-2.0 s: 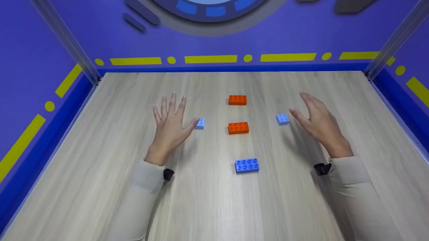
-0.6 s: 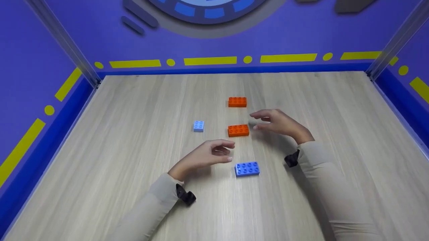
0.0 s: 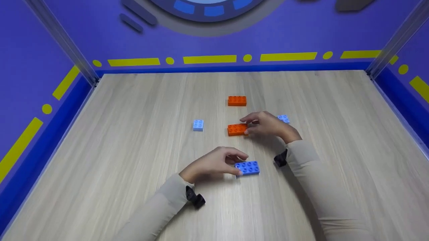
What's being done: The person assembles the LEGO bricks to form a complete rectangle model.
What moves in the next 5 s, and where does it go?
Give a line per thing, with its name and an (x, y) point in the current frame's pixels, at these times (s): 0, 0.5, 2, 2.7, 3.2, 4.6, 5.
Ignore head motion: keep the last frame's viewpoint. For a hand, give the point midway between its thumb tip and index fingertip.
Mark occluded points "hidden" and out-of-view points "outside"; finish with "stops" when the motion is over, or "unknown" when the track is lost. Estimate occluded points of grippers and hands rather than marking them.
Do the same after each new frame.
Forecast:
blue 2x4 LEGO brick: (247, 168) (247, 168) (236, 158) (232, 151) (232, 148) (234, 141) (234, 141)
orange 2x4 LEGO brick: (238, 129) (238, 130) (246, 132) (251, 134) (254, 137) (255, 140) (255, 141)
left hand: (247, 168) (247, 171) (237, 161) (233, 153) (232, 149) (231, 143) (232, 141)
right hand: (245, 130) (244, 132) (252, 135) (258, 138) (260, 140) (262, 144) (261, 144)

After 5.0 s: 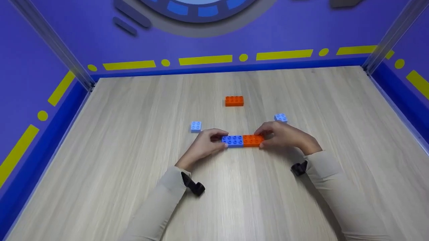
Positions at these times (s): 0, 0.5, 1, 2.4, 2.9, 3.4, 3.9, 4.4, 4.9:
orange 2x4 LEGO brick: (234, 101) (234, 101) (234, 101) (234, 101) (233, 101) (233, 101) (234, 101) (237, 105) (239, 108)
right hand: (260, 144) (260, 144) (259, 137) (244, 106) (239, 103) (237, 102) (238, 105) (240, 108) (243, 111)

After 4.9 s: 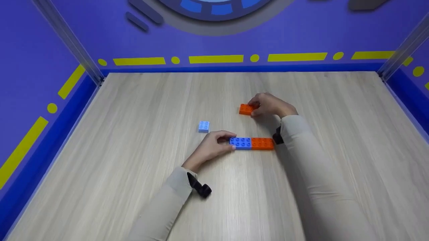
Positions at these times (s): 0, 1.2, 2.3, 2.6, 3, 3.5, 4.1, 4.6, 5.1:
orange 2x4 LEGO brick: (249, 110) (252, 118) (253, 124) (253, 126) (255, 128) (255, 133) (253, 138) stops
right hand: (252, 113) (255, 121) (257, 128) (258, 129) (259, 132) (259, 137) (257, 141) stops

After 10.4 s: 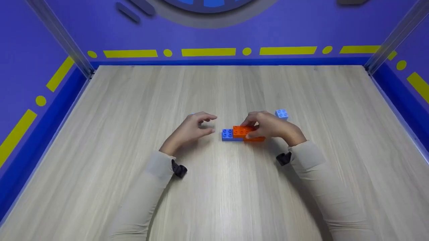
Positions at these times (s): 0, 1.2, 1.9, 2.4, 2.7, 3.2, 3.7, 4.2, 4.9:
light blue 2x2 LEGO brick: hidden (197, 119) (198, 120) (200, 121) (201, 121) (206, 121) (213, 123) (219, 126) (224, 129)
left hand: (218, 127) (200, 121) (200, 123) (202, 123) (204, 123) (208, 124) (215, 126) (221, 129) (226, 132)

